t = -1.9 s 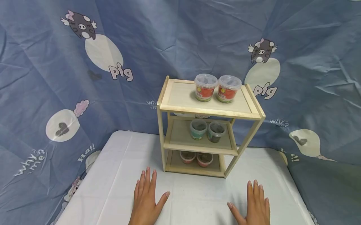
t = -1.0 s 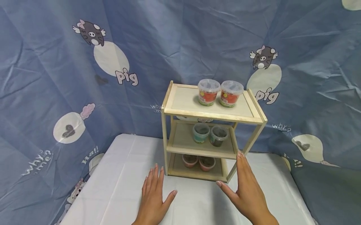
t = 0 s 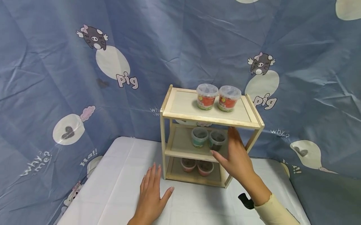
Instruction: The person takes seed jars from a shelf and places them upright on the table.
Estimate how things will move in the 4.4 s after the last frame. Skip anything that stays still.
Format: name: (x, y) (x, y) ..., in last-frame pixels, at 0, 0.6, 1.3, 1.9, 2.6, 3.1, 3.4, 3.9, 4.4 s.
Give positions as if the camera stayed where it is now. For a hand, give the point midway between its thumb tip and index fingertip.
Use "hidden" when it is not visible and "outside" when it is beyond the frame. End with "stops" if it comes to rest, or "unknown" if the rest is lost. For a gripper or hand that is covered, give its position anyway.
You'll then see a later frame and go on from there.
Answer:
left hand: (163, 177) (163, 168) (162, 159) (164, 151) (162, 147) stops
right hand: (216, 138) (214, 130) (213, 129) (212, 136) (225, 126) (238, 94) (236, 88) (231, 89) (225, 91)

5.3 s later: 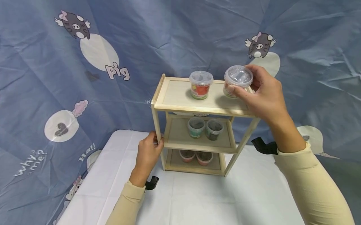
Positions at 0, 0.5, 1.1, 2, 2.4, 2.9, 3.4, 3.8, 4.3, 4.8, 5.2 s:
clear seed jar with red label: (237, 81) (257, 93) (276, 134) (271, 167) (271, 183) (262, 199) (254, 212) (257, 214) stops
right hand: (232, 79) (254, 94) (273, 136) (269, 167) (268, 180) (260, 196) (252, 212) (254, 215) (253, 217) (261, 214) (267, 207)

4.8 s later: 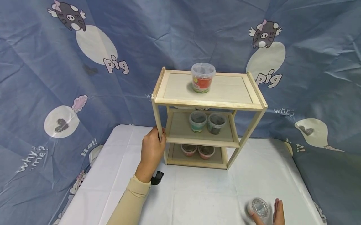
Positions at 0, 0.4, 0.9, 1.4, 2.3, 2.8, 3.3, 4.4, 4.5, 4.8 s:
right hand: (263, 206) (268, 199) (274, 183) (271, 162) (262, 113) (245, 84) (227, 72) (201, 70) stops

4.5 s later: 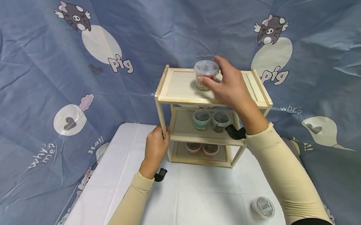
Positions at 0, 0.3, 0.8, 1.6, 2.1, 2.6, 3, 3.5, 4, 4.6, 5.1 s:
clear seed jar with red label: (206, 75) (206, 75) (208, 72) (229, 87) (240, 109) (235, 141) (239, 153) (237, 169) (238, 182) (238, 190) (235, 195)
right hand: (204, 69) (203, 69) (205, 69) (227, 86) (239, 111) (235, 142) (237, 153) (234, 168) (234, 180) (233, 190) (230, 194)

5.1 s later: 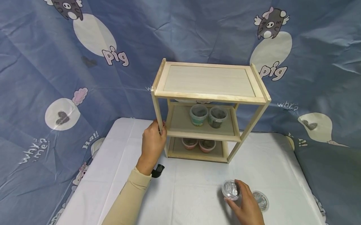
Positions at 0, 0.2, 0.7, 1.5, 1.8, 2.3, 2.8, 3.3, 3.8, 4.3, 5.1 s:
clear seed jar with red label: (231, 190) (230, 191) (230, 194) (233, 197) (235, 198) stops
right hand: (226, 189) (226, 191) (226, 193) (230, 198) (233, 199) (235, 200) (235, 203) (235, 202) (236, 201) (245, 194) (235, 168)

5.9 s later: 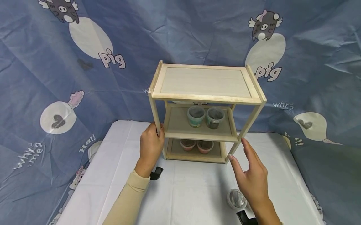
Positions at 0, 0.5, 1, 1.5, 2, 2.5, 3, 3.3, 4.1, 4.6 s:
clear seed jar with dark label: (215, 118) (215, 118) (215, 118) (215, 118) (215, 118) (215, 118) (216, 118) (217, 117) (222, 129) (226, 151)
right hand: (232, 148) (231, 139) (223, 130) (215, 117) (211, 115) (212, 114) (212, 114) (213, 114) (219, 128) (222, 150)

